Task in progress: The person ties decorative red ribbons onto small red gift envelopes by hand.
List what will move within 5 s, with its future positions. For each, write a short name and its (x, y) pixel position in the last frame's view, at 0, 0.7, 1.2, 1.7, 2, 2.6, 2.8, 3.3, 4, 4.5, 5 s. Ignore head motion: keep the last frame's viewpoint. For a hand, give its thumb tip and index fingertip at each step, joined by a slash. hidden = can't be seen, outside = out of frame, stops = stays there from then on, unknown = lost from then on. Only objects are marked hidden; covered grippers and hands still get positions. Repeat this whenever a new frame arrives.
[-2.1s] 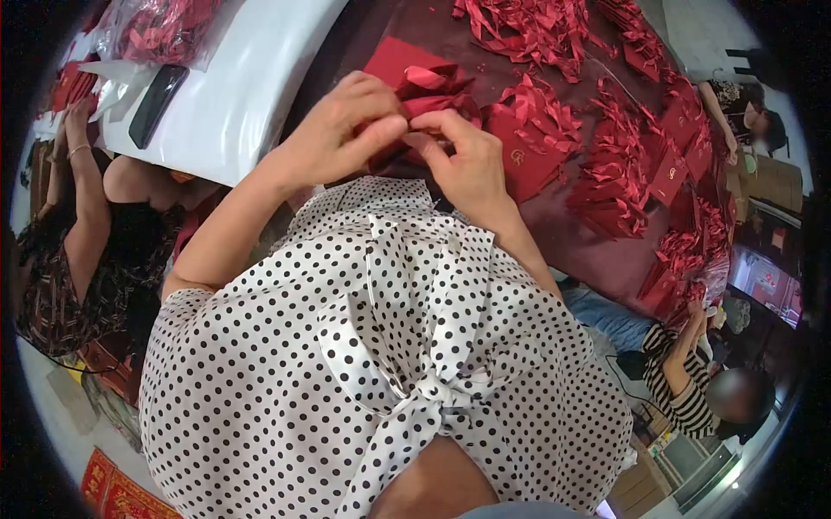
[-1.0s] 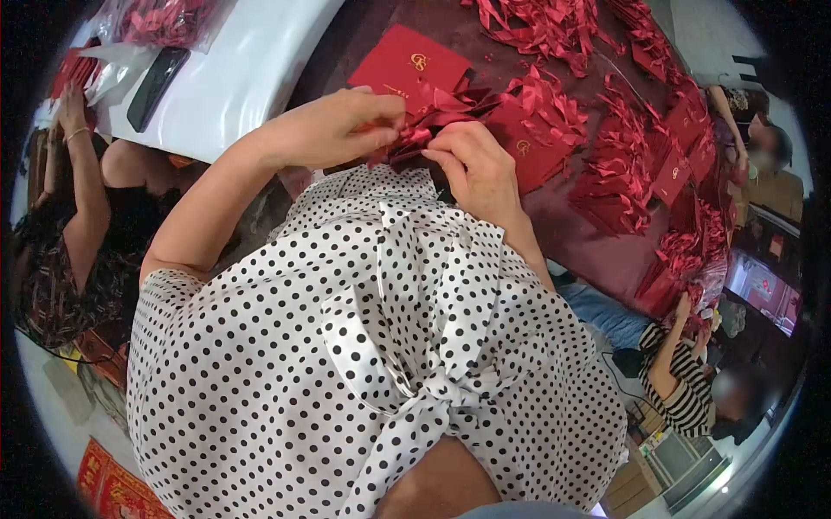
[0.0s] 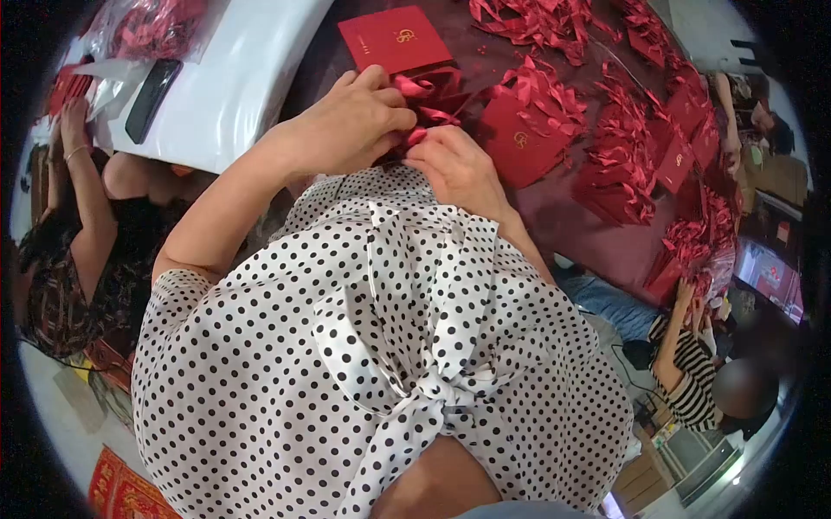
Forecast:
red paper gift bag with ribbon handles: (422, 114) (409, 110) (414, 120) (420, 124) (417, 120) (444, 130) (499, 143) (556, 151) (525, 171) (534, 122) (561, 135)
left hand: (387, 136)/(404, 124) (357, 123)/(349, 121) (344, 101)/(336, 104) (372, 98)/(362, 106) (376, 100)/(374, 105) (358, 57)/(365, 64) (399, 81)/(403, 72) (438, 140)/(429, 135) (474, 171)/(462, 118) (478, 127)/(470, 104) (375, 79)/(376, 76)

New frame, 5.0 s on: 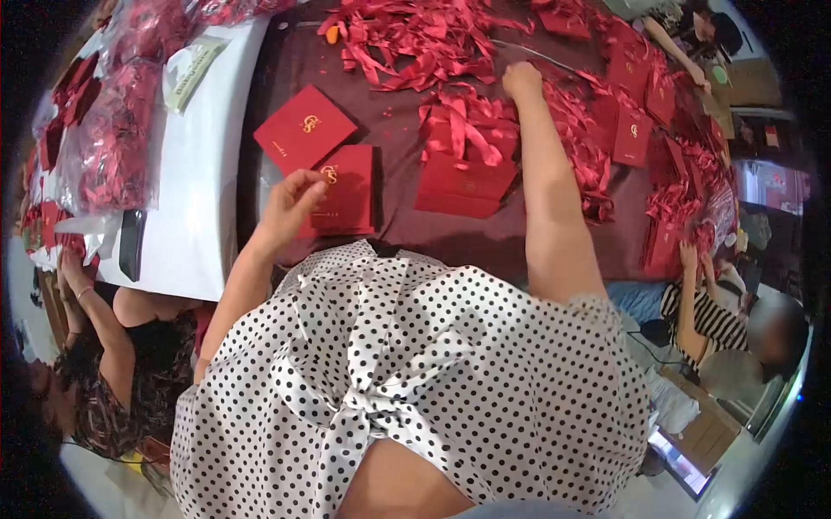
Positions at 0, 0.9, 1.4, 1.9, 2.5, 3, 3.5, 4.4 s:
red paper gift bag with gold logo: (305, 130) (327, 131) (313, 152) (348, 178) (351, 196) (327, 168) (348, 189) (354, 200)
red satin ribbon: hidden hidden (482, 42) (374, 118) (380, 129) (409, 160) (383, 137) (386, 133)
left hand: (322, 185)/(325, 182) (319, 112)/(300, 95) (293, 123)/(285, 118) (331, 170)/(316, 151) (339, 166)/(333, 157) (281, 143)/(287, 142) (334, 198)/(302, 163) (358, 173)/(362, 167)
right hand: (503, 68)/(511, 73) (507, 78)/(521, 83) (518, 0)/outside (375, 117)/(379, 115) (388, 143)/(392, 143) (421, 136)/(428, 132) (388, 141)/(398, 135) (396, 146)/(404, 143)

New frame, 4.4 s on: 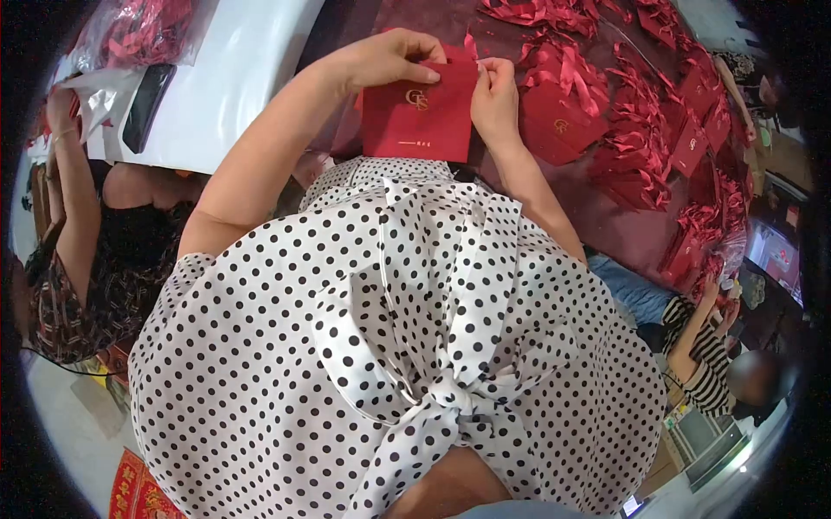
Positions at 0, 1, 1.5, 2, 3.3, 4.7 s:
red satin ribbon: (469, 49) (459, 49) (455, 55) (439, 48) (462, 92) (418, 94)
left hand: (437, 80)/(441, 76) (424, 67)/(430, 67) (427, 66)/(424, 68) (426, 61)/(422, 62) (394, 80)/(389, 62) (392, 62)/(400, 74)
right hand: (477, 66)/(484, 65) (444, 71)/(449, 71) (441, 73)/(448, 74) (433, 70)/(445, 67) (472, 114)/(483, 88) (427, 92)/(425, 74)

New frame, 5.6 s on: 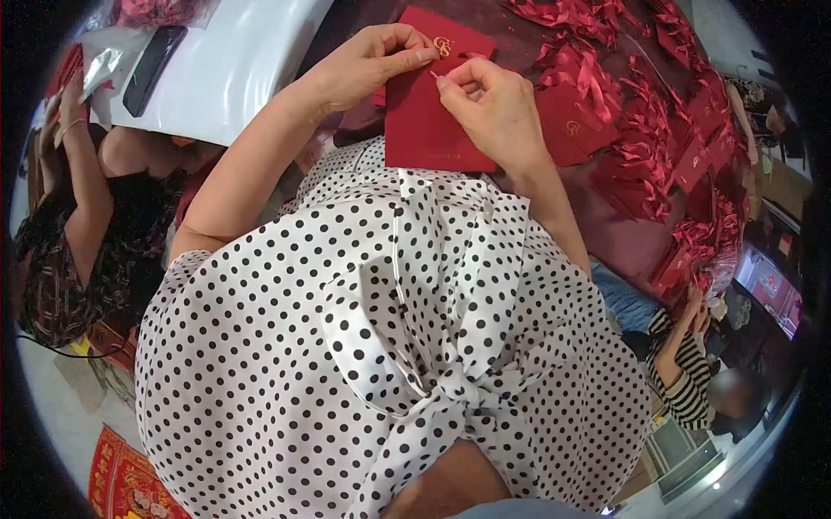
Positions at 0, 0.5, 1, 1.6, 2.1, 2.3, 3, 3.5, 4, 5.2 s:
red paper gift bag with gold logo: (432, 117) (425, 119) (417, 105) (416, 101) (409, 80) (425, 58) (414, 72) (424, 81) (429, 90) (426, 95)
red satin ribbon: (448, 80) (458, 51) (461, 50) (448, 76) hidden hidden hidden hidden hidden hidden
red satin ribbon: hidden hidden hidden hidden hidden hidden outside (508, 7) (492, 7) (487, 9)
left hand: (433, 51)/(432, 63) (432, 68)/(425, 59) (415, 72)/(415, 62) (398, 45)/(404, 43) (420, 3)/(427, 17) outside/(397, 3) (398, 22)/(387, 26) (423, 35)/(421, 32) (433, 38)/(443, 37) (438, 27)/(438, 29)
right hand: (443, 83)/(451, 86) (445, 86)/(453, 90) (434, 92)/(441, 71) (455, 116)/(460, 109) (468, 31)/(463, 36) outside outside (503, 33)/(505, 24) (473, 34)/(470, 32) (450, 41)/(462, 29)

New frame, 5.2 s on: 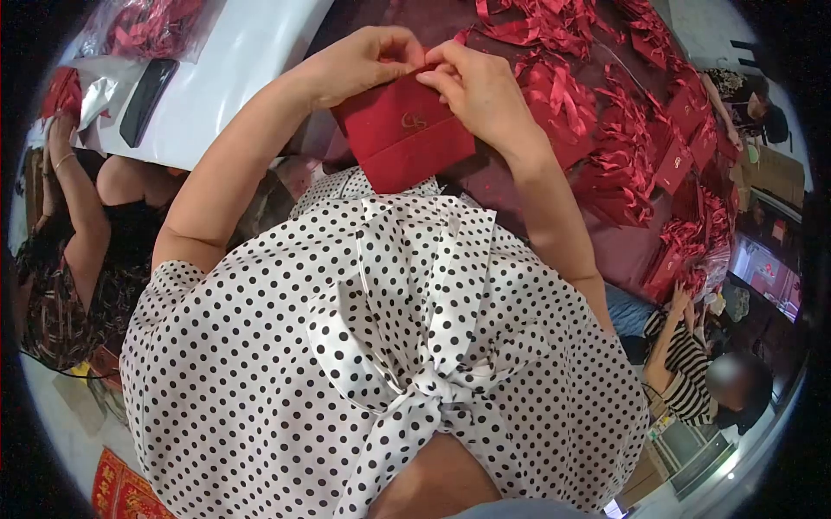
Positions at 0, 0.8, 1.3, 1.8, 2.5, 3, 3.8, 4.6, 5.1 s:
red paper gift bag with gold logo: (405, 130) (419, 112) (416, 125) (407, 127) (416, 135) (401, 149) (395, 153) stops
red satin ribbon: (457, 42) (432, 64) (519, 134) (437, 88) (442, 119) (428, 144) (426, 122) (423, 115) (418, 108)
left hand: (412, 63)/(413, 65) (384, 21)/(391, 35) (381, 34)/(386, 47) (386, 92)/(382, 81) (407, 96)/(391, 89) (407, 89)/(406, 103) (401, 91)/(387, 101) (398, 91)/(388, 103) (378, 118)/(377, 112)
right hand: (424, 76)/(435, 64) (455, 92)/(466, 78) (596, 192)/(602, 192) (454, 109)/(455, 93) (461, 98)/(465, 87) (422, 107)/(430, 110) (402, 110)/(419, 110) (389, 114)/(408, 113) (384, 146)/(413, 119)

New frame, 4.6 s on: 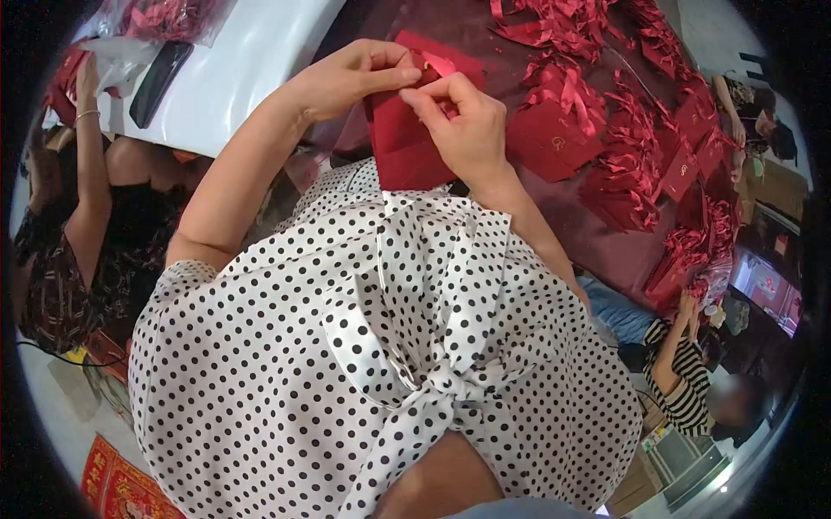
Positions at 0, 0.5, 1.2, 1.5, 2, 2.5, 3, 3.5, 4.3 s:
red paper gift bag with gold logo: (410, 136) (411, 133) (437, 108) (542, 152) (544, 154) (559, 146) stops
red paper gift bag with gold logo: (448, 58) (448, 58) (448, 58) (448, 58) (448, 58) (448, 58) (448, 58) (425, 102) (424, 109)
red satin ribbon: (441, 101) (438, 91) (389, 72) hidden hidden hidden hidden hidden hidden
left hand: (418, 76)/(407, 88) (398, 99)/(397, 93) (347, 1)/(364, 9) (404, 61)/(408, 66) (582, 271)/(594, 228) (554, 128)/(570, 108) (461, 20)/(479, 12) (432, 76)/(432, 60) (451, 65)/(442, 73)
right hand: (407, 99)/(427, 99) (403, 125)/(433, 101) (429, 157)/(448, 131) (526, 152)/(543, 152) (557, 136)/(569, 129) (498, 34)/(500, 25) (487, 12)/(493, 15) (482, 87)/(481, 85) (479, 72)/(471, 75)

